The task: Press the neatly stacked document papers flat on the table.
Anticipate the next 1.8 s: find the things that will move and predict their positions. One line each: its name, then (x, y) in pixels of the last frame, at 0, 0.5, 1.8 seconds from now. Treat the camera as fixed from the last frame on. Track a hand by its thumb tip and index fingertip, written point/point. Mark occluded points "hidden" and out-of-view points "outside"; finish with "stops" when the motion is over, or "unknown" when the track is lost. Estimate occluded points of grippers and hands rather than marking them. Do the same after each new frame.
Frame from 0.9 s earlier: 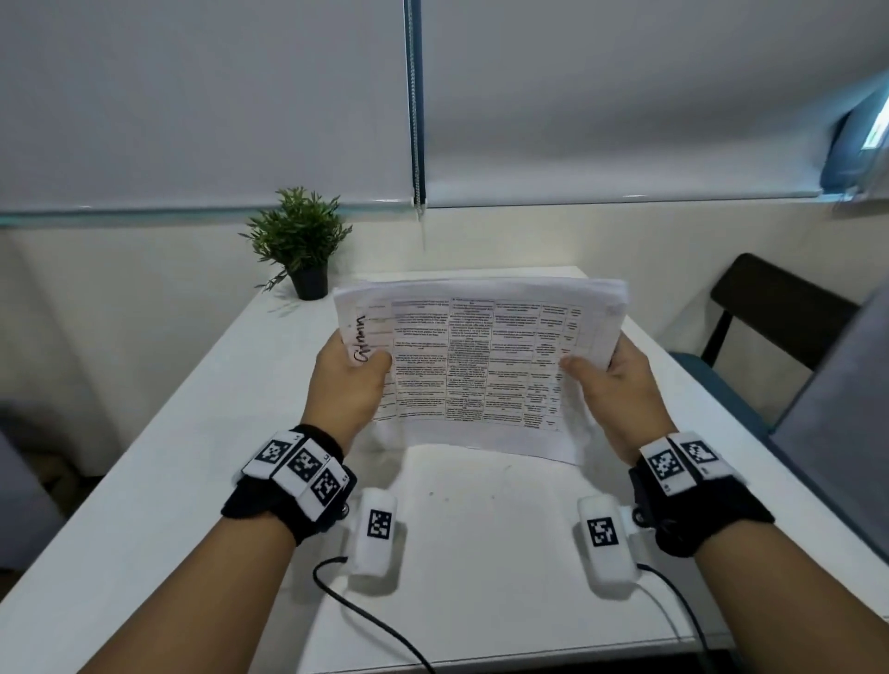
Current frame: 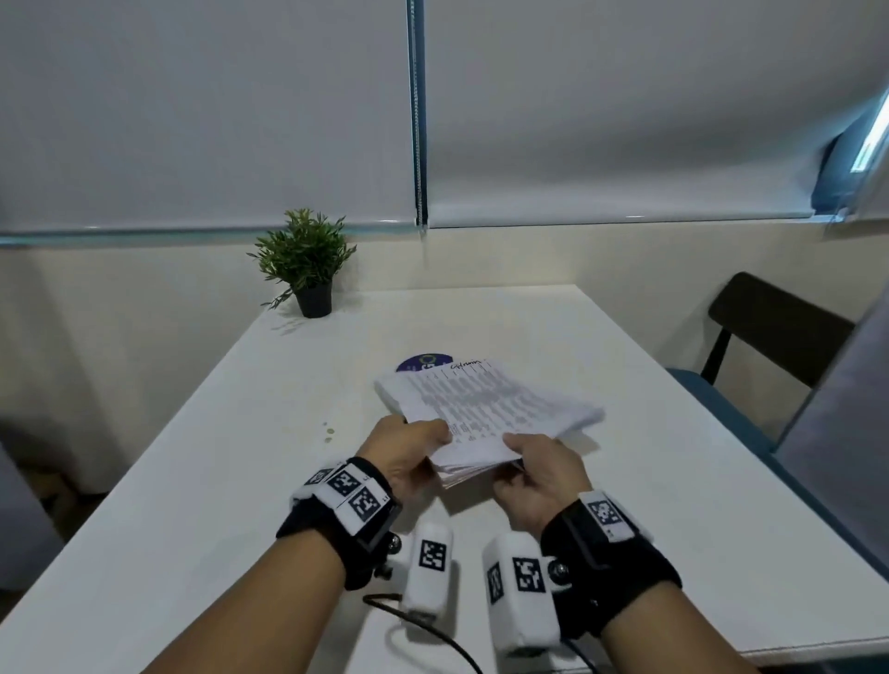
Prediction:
stack of printed document papers: (483, 410) (444, 423) (450, 424)
left hand: (448, 450)/(456, 431) (388, 451)/(374, 437) (436, 448)/(444, 394)
right hand: (498, 446)/(503, 431) (540, 469)/(545, 448) (464, 427)/(486, 424)

